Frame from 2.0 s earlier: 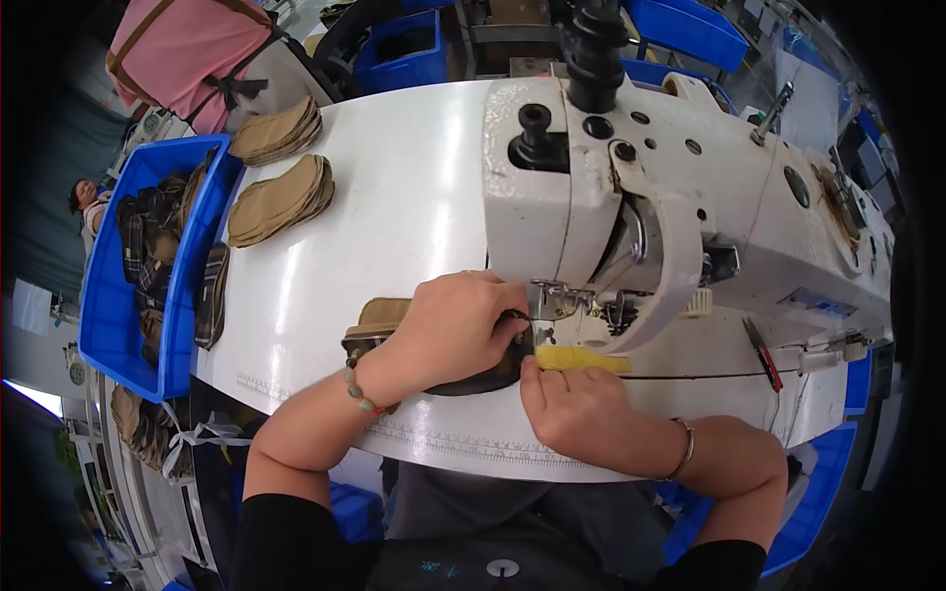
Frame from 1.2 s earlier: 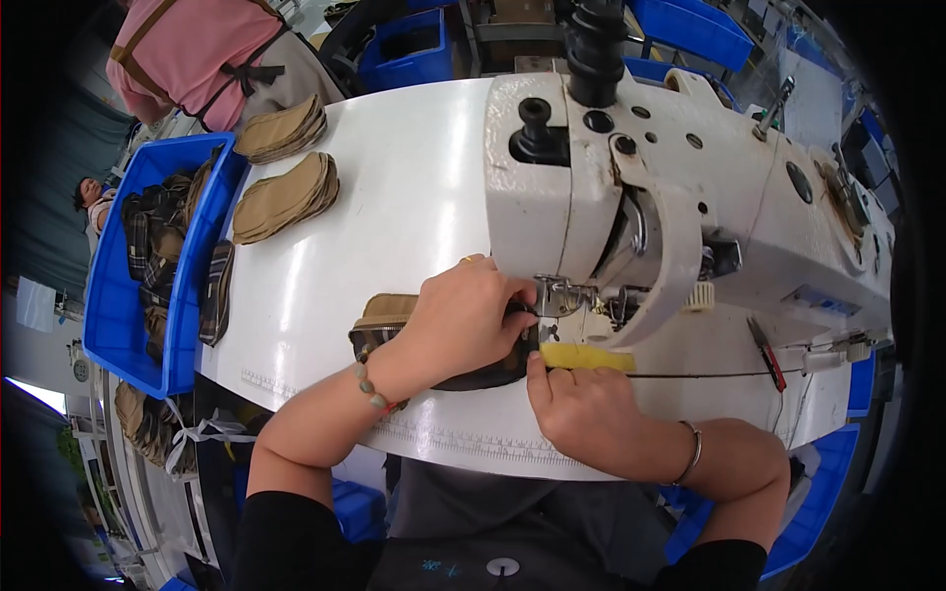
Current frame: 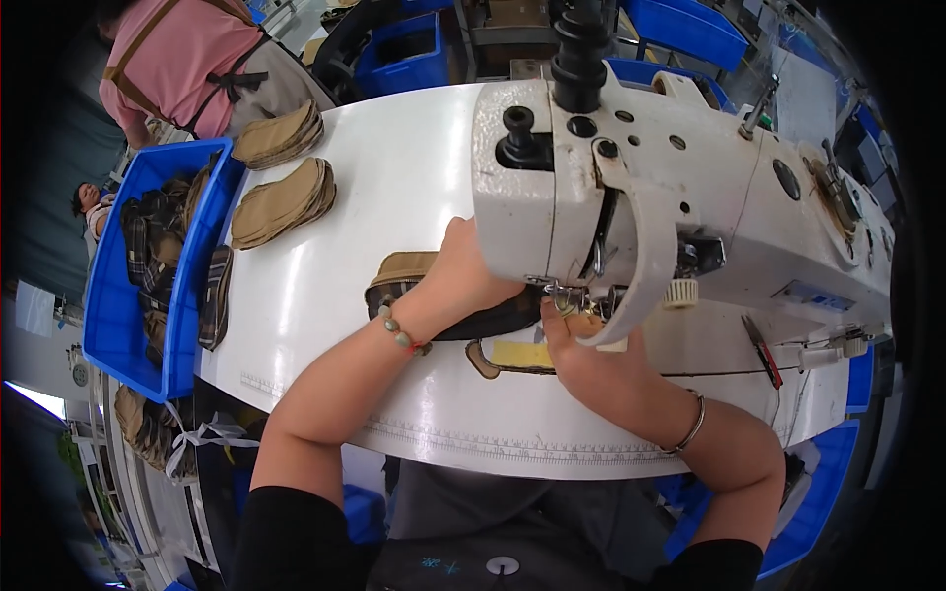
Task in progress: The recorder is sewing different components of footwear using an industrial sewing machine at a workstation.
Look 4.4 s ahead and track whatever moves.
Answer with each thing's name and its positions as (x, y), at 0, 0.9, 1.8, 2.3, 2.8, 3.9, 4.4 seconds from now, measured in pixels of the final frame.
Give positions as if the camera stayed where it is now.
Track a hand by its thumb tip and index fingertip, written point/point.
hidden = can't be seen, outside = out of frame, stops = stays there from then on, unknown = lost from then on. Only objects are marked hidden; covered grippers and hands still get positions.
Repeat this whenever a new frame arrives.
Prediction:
dark plaid and tan fabric shoe piece: (452, 300) (455, 297) (463, 305) (457, 289) (467, 284) (458, 287) (457, 288)
left hand: (520, 263)/(540, 242) (510, 312)/(524, 292) (531, 299)/(517, 290) (513, 302)/(519, 289) (521, 300)/(517, 295) (524, 312)/(534, 276) (521, 312)/(535, 295)
right hand: (551, 329)/(552, 319) (557, 316)/(554, 306) (564, 314)/(556, 291) (566, 308)/(554, 297) (563, 313)/(561, 316) (564, 350)/(550, 323) (570, 354)/(552, 315)

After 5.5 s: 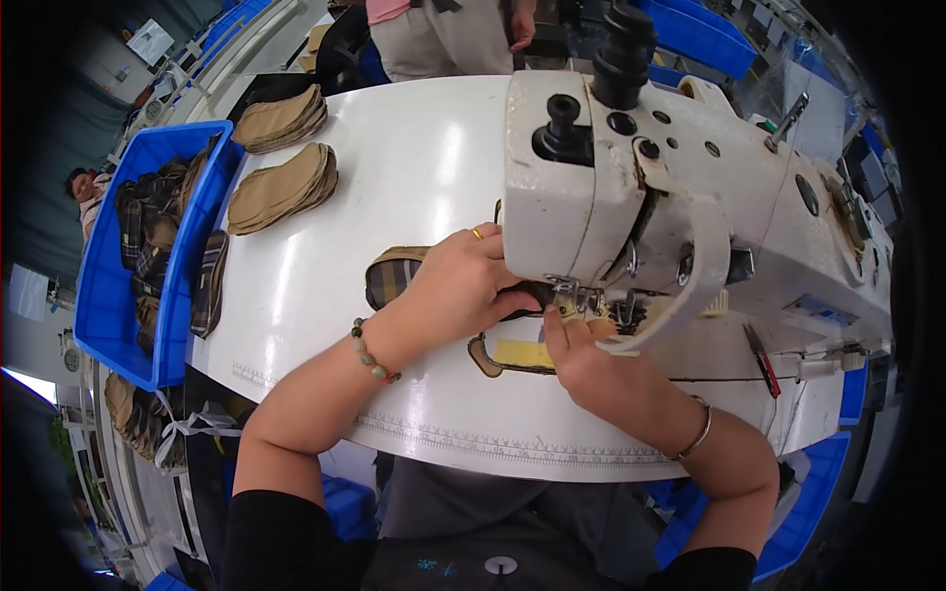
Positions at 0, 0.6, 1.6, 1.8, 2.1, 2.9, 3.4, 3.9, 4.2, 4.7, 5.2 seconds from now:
dark plaid and tan fabric shoe piece: (460, 285) (455, 294) (469, 345) (472, 348) (485, 368) (485, 364) (487, 371) (495, 365) (499, 360) (508, 342) (508, 321)
left hand: (527, 303)/(535, 277) (528, 298)/(532, 267) (526, 288)/(533, 251) (530, 288)/(535, 249) (526, 289)/(524, 261) (519, 300)/(520, 276) (510, 333)/(538, 311) (498, 349)/(524, 328) (505, 369)/(529, 339) (510, 351)/(532, 320) (483, 402)/(539, 339)
right hand: (602, 321)/(567, 301) (562, 346)/(551, 318) (567, 361)/(550, 327) (572, 355)/(553, 325) (560, 378)/(547, 341) (510, 411)/(536, 385) (527, 400)/(543, 394) (541, 393)/(552, 386) (531, 414)/(546, 411) (543, 393)/(549, 380) (549, 404)/(555, 390)

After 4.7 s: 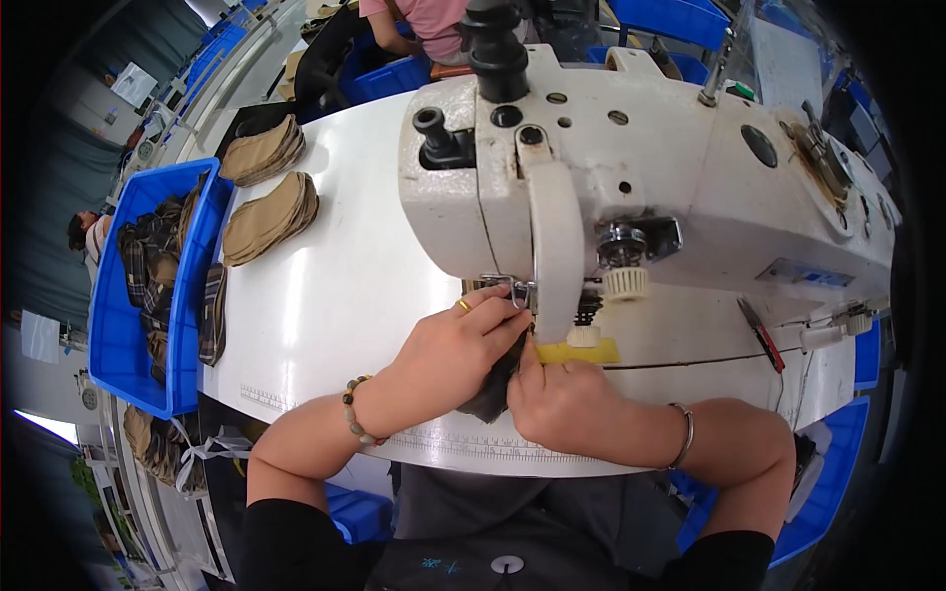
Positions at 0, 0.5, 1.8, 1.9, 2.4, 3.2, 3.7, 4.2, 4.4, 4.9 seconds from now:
dark plaid and tan fabric shoe piece: (494, 343) (491, 323) (490, 296) (489, 295) (495, 289) (500, 279) (492, 281) (495, 290) stops
left hand: (496, 352)/(515, 320) (473, 404)/(519, 337) (490, 345)/(521, 310) (482, 345)/(514, 311) (490, 332)/(506, 318) (501, 338)/(472, 275) (478, 340)/(473, 313) (498, 362)/(497, 339) (501, 345)/(511, 326) (503, 353)/(514, 336)
right hand: (535, 391)/(539, 377) (541, 401)/(546, 387) (539, 374)/(545, 363) (536, 371)/(541, 361) (557, 335)/(544, 316) (540, 328)/(539, 314) (542, 332)/(547, 330) (548, 339)/(547, 334) (547, 348)/(552, 352) (546, 388)/(533, 354)

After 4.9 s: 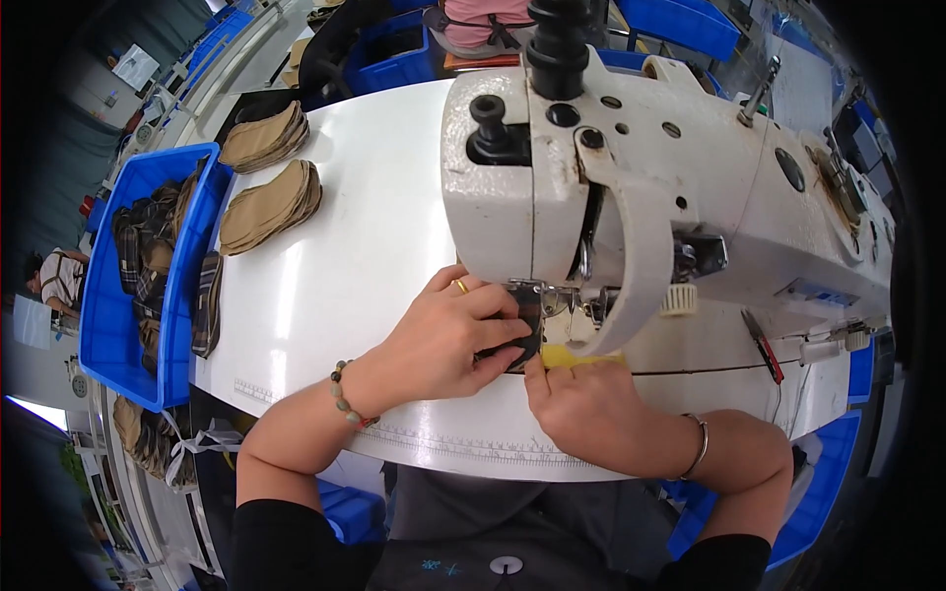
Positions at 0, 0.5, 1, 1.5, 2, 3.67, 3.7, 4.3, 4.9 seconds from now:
dark plaid and tan fabric shoe piece: (500, 293) (502, 286) (501, 271) (505, 264) (510, 265) (501, 269) (501, 269) (501, 253) (495, 243)
left hand: (509, 355)/(521, 338) (510, 345)/(521, 332) (513, 312)/(519, 301) (520, 295)/(505, 269) (518, 321)/(484, 298) (516, 319)/(519, 298) (515, 320)/(519, 297) (507, 310)/(509, 298) (504, 298)/(511, 291)
right hand: (550, 392)/(538, 357) (547, 387)/(531, 349) (550, 358)/(537, 321) (554, 322)/(545, 311) (561, 324)/(541, 299) (553, 339)/(543, 316) (554, 337)/(542, 314) (558, 311)/(546, 297) (560, 316)/(558, 317)

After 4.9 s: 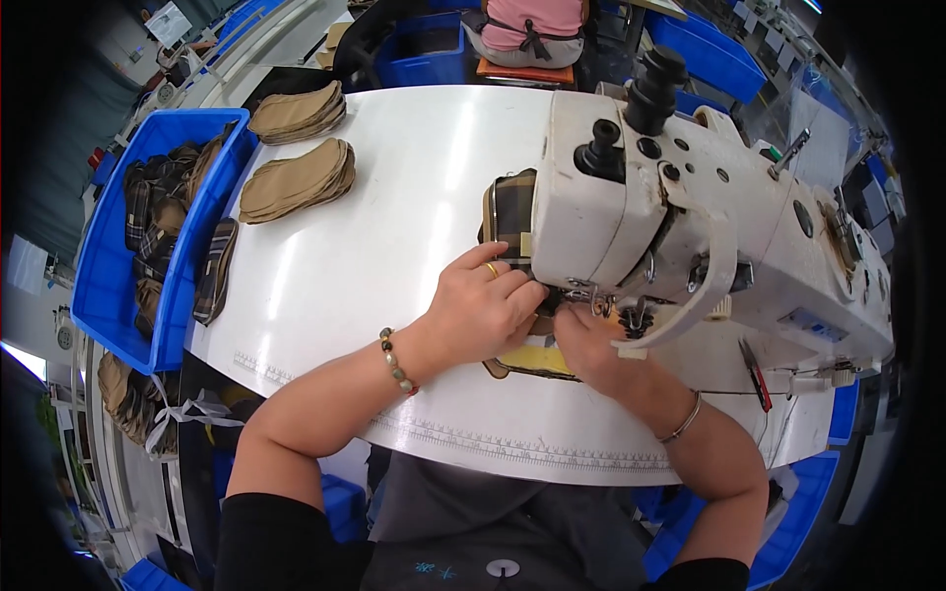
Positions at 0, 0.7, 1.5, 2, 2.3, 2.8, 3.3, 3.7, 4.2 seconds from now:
dark plaid and tan fabric shoe piece: (520, 248) (518, 251) (514, 255) (517, 257) (521, 261) (518, 271) (448, 265) (514, 282) (516, 273)
left hand: (524, 301)/(533, 295) (521, 306)/(530, 296) (521, 320)/(522, 309) (535, 325)/(546, 301) (528, 322)/(543, 304) (526, 315)/(532, 304) (484, 287)/(477, 280) (527, 315)/(531, 299) (525, 319)/(532, 301)
right hand: (571, 326)/(569, 326) (571, 334)/(569, 328) (562, 339)/(568, 340) (556, 331)/(564, 343) (565, 371)/(555, 345) (562, 381)/(547, 342) (528, 346)/(544, 342) (563, 350)/(556, 328) (559, 373)/(544, 340)

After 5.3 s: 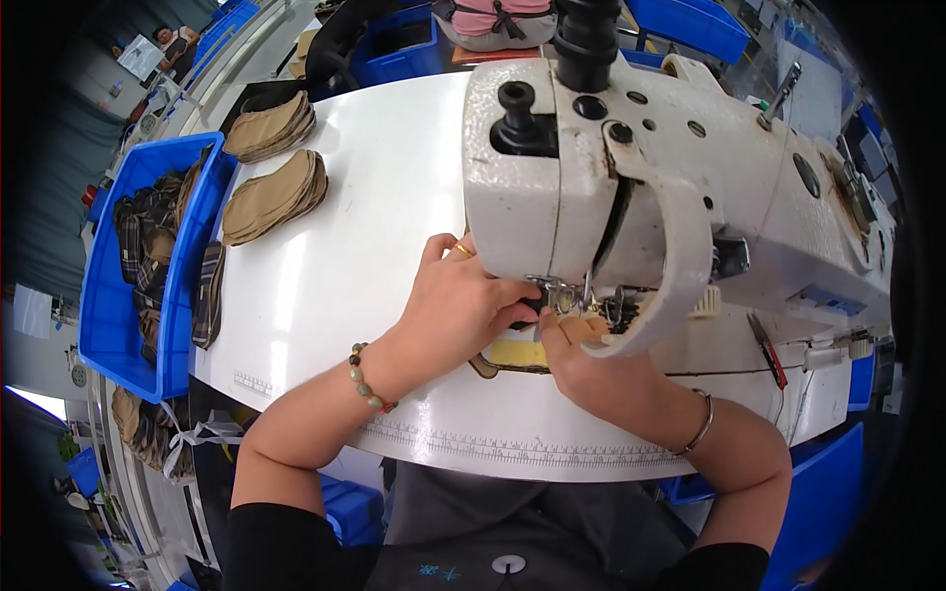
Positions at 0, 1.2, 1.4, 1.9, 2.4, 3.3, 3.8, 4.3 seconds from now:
dark plaid and tan fabric shoe piece: (500, 263) (463, 252) (466, 255) (460, 268) stops
left hand: (527, 324)/(529, 299) (522, 290)/(526, 260) (523, 292)/(529, 267) (521, 287)/(533, 264) (527, 284)/(535, 258) (495, 347)/(527, 304) (499, 335)/(529, 305) (504, 335)/(536, 304)
right hand: (565, 344)/(559, 334) (556, 352)/(542, 323) (557, 352)/(541, 324) (558, 360)/(548, 336) (555, 358)/(544, 322) (548, 366)/(536, 331) (542, 366)/(540, 342) (551, 363)/(551, 357)

